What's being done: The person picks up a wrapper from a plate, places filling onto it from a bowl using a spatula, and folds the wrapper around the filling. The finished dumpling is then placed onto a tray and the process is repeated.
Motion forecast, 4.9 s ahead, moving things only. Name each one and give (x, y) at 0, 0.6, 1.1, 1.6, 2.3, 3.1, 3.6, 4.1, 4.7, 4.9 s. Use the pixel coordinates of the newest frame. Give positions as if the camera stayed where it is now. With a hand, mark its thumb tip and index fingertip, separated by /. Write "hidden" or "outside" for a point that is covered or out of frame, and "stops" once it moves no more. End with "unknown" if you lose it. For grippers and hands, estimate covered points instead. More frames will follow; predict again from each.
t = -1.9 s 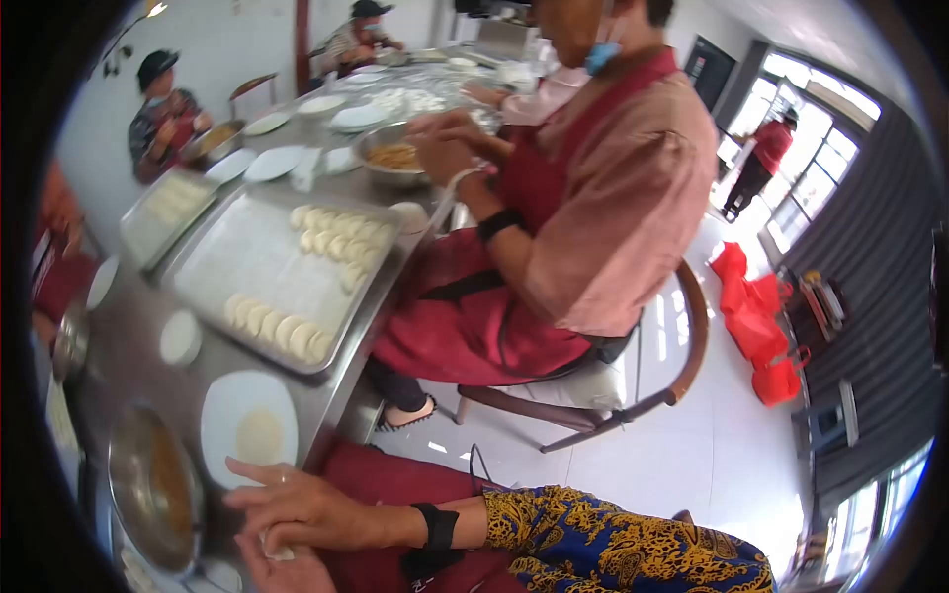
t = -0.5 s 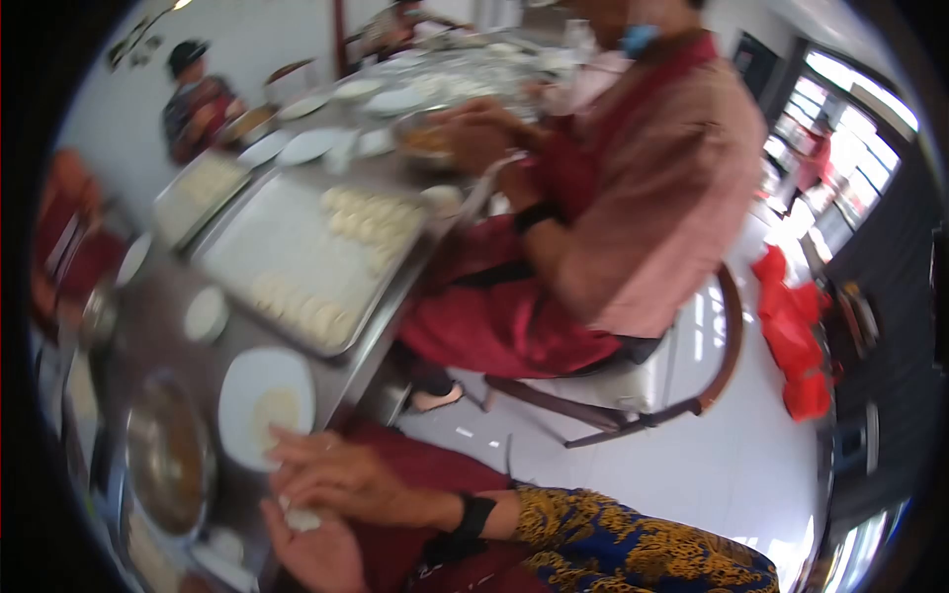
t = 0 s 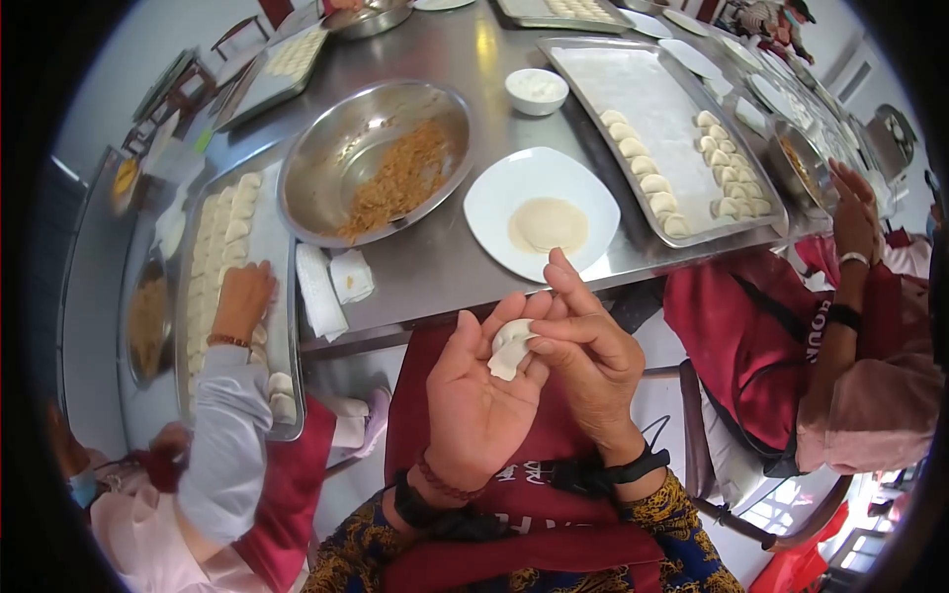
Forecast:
white crescent dumpling: (510, 347) (483, 338) (465, 341) (460, 359) (454, 381) (472, 339) (463, 334) (449, 336) (466, 365) (466, 368)
left hand: (457, 316)/(516, 298) (422, 316)/(474, 290) (406, 317)/(468, 298) (414, 325)/(464, 326) (403, 319)/(484, 332) (399, 313)/(468, 303) (395, 318)/(452, 296) (383, 319)/(442, 298) (418, 323)/(474, 326) (425, 319)/(480, 325)
right hand: (530, 341)/(533, 321) (516, 336)/(520, 316) (497, 342)/(500, 307) (461, 403)/(452, 388) (470, 375)/(464, 366) (481, 340)/(477, 318) (487, 331)/(487, 308) (483, 333)/(487, 297) (472, 369)/(460, 348) (480, 363)/(467, 349)

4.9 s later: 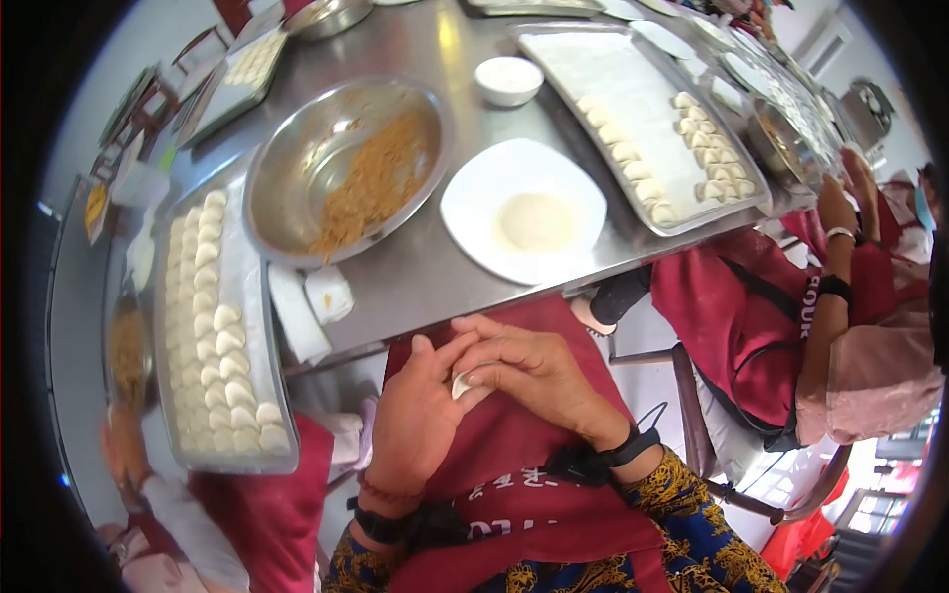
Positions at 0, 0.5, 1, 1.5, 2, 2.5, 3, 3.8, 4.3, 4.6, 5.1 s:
white crescent dumpling: (464, 384) (531, 327) (688, 191) (683, 203) stops
left hand: (415, 338)/(473, 335) (440, 292)/(494, 303) (415, 243)/(432, 244) (421, 244)/(432, 242) (418, 247)/(434, 242) (423, 249)/(437, 244) (418, 259)/(427, 250) (420, 263)/(432, 256) (421, 265)/(432, 256) (424, 262)/(434, 252) (431, 261)/(440, 252)
right hand: (478, 377)/(463, 364) (530, 311)/(517, 307) (691, 179)/(683, 173) (686, 201)/(678, 197) (684, 203)/(674, 196) (650, 205)/(642, 188) (542, 215)/(548, 192) (544, 212)/(545, 199) stops

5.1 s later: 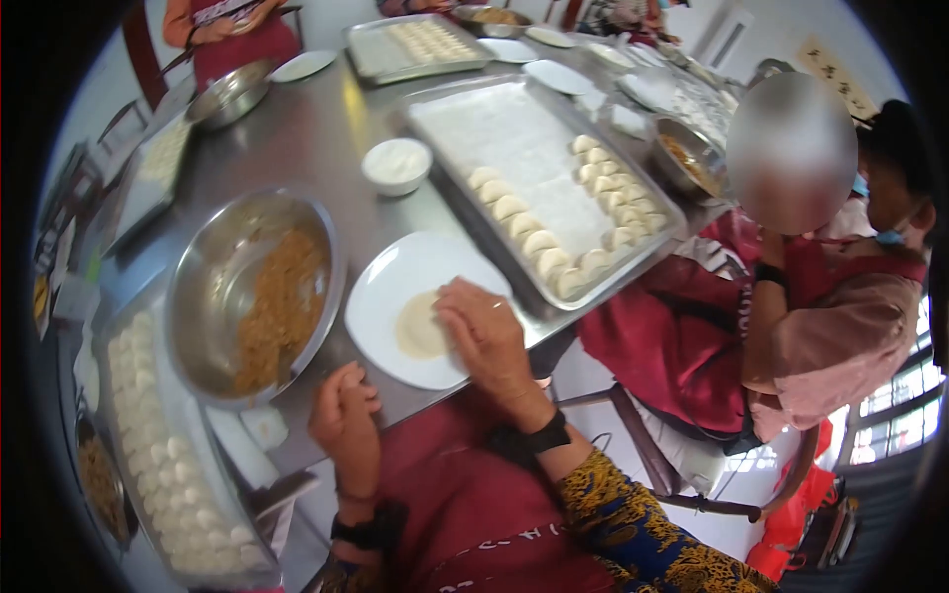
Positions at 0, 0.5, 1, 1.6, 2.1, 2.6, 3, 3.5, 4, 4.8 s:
round dumpling wrapper: (424, 323) (424, 323) (430, 319) (430, 316) (426, 293) (363, 400) (339, 436) (302, 453) (294, 444) (289, 429)
flat metal spatula: hidden (287, 363) (287, 363) (287, 363) (287, 363) (287, 363) (287, 363) (287, 363) (283, 307) (299, 328)
left hand: (349, 381)/(356, 369) (353, 377)/(356, 365) (352, 374)/(356, 364) (354, 373)/(357, 364) (356, 370)/(358, 363) (335, 426)/(373, 389) (305, 443)/(331, 409) (278, 455)/(292, 427) (265, 445)/(283, 418) (250, 428)/(273, 400)
right hand: (449, 313)/(445, 303) (443, 333)/(437, 307) (465, 337)/(458, 327) (466, 323)/(464, 323) (450, 281)/(449, 287) (396, 370)/(374, 362) (362, 424)/(361, 412) (294, 397)/(285, 370) (300, 309)/(299, 302) (302, 316)/(302, 314)

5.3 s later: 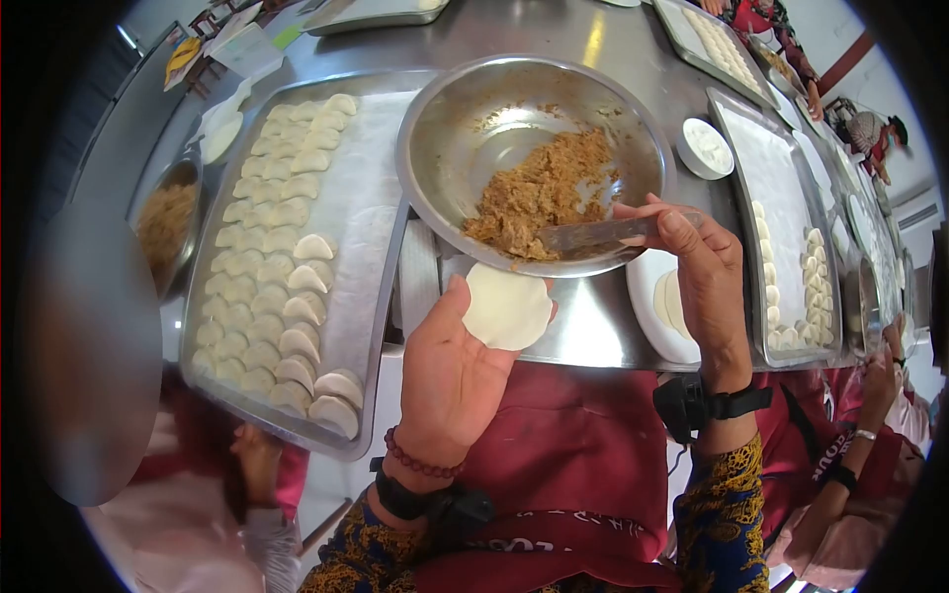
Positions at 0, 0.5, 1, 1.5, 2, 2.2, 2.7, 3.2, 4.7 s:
round dumpling wrapper: (507, 305) (484, 326) (481, 340) (480, 345) (479, 346) (481, 346) (485, 345) (516, 365) (583, 411)
flat metal spatula: (599, 233) (569, 316) (532, 393) (548, 389) (540, 411) (522, 408) (576, 259) stops
left hand: (458, 274)/(507, 252) (425, 298)/(483, 278) (419, 314)/(473, 301) (420, 319)/(475, 302) (417, 320)/(473, 306) (420, 319)/(473, 307) (427, 317)/(476, 301) (454, 331)/(519, 324) (577, 426)/(594, 379)
right hand: (665, 213)/(633, 216) (647, 350)/(623, 317) (568, 467)/(573, 448) (584, 462)/(583, 445) (572, 472)/(577, 473) (556, 470)/(560, 456) (616, 290)/(610, 273) (599, 356)/(626, 308) (608, 414)/(620, 371)

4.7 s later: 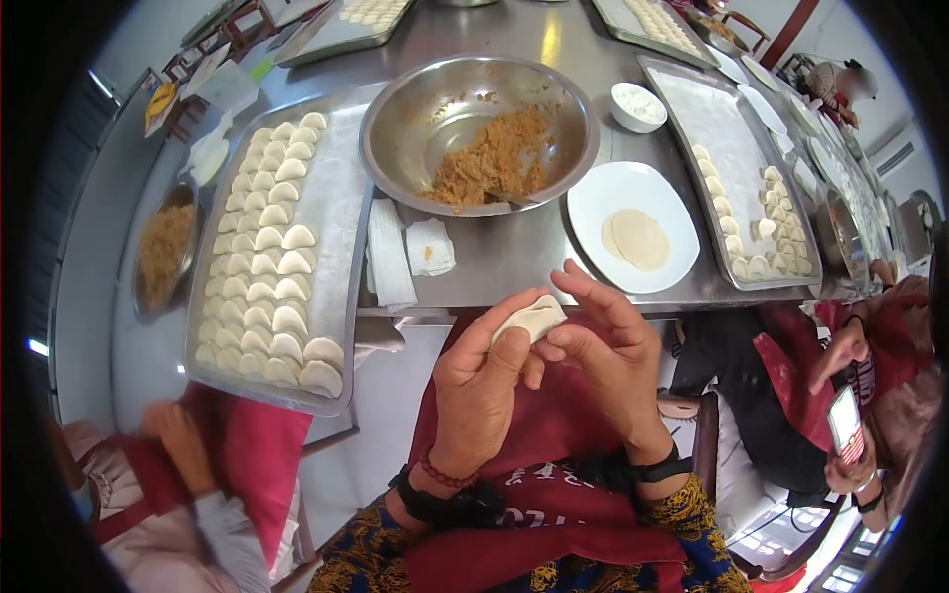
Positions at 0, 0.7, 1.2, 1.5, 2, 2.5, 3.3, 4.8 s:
round dumpling wrapper: (529, 320) (530, 326) (530, 336) (531, 340) (536, 338) (541, 351) (526, 367) (514, 373)
left hand: (520, 326)/(533, 287) (526, 336)/(539, 296) (540, 348)/(545, 304) (546, 347)/(541, 293) (542, 346)/(548, 300) (549, 359)/(560, 310) (491, 316)/(553, 333) (487, 310)/(553, 330)
right hand: (559, 326)/(561, 283) (561, 321)/(552, 309) (553, 335)/(556, 309) (555, 340)/(550, 314) (550, 346)/(548, 327) (553, 362)/(545, 338) (539, 368)/(536, 352) (526, 379)/(518, 359)

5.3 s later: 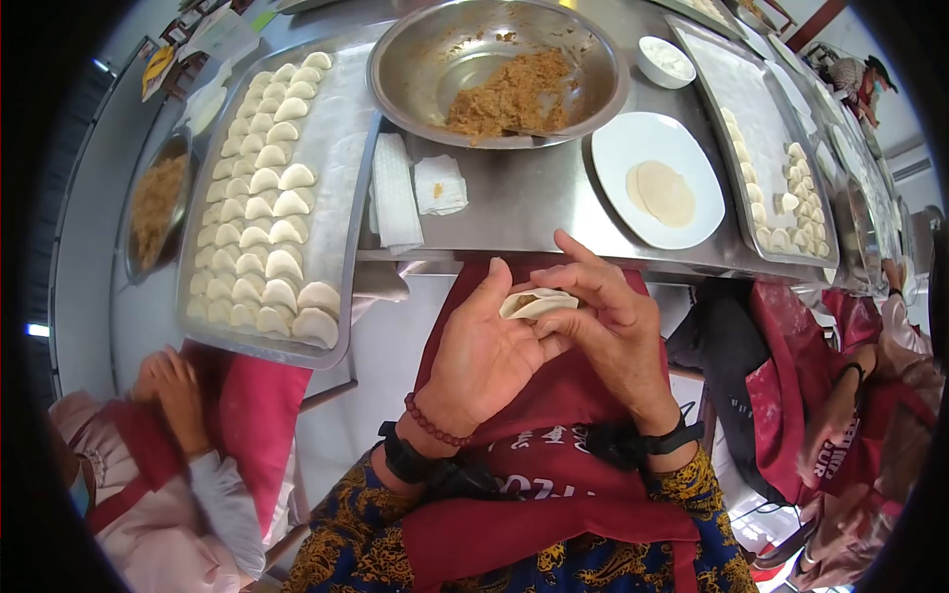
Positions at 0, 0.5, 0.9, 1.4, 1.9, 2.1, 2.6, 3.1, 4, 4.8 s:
round dumpling wrapper: (537, 304) (542, 313) (531, 312) (536, 303) (543, 313) (544, 308) (555, 305) (550, 307) (560, 308) (569, 334)
left hand: (490, 258)/(550, 273) (533, 278)/(568, 278) (507, 257)/(567, 273) (505, 265)/(552, 268) (534, 275)/(573, 277) (505, 255)/(566, 264) (504, 258)/(572, 272) (521, 265)/(572, 270) (502, 252)/(570, 267) (503, 256)/(572, 270)

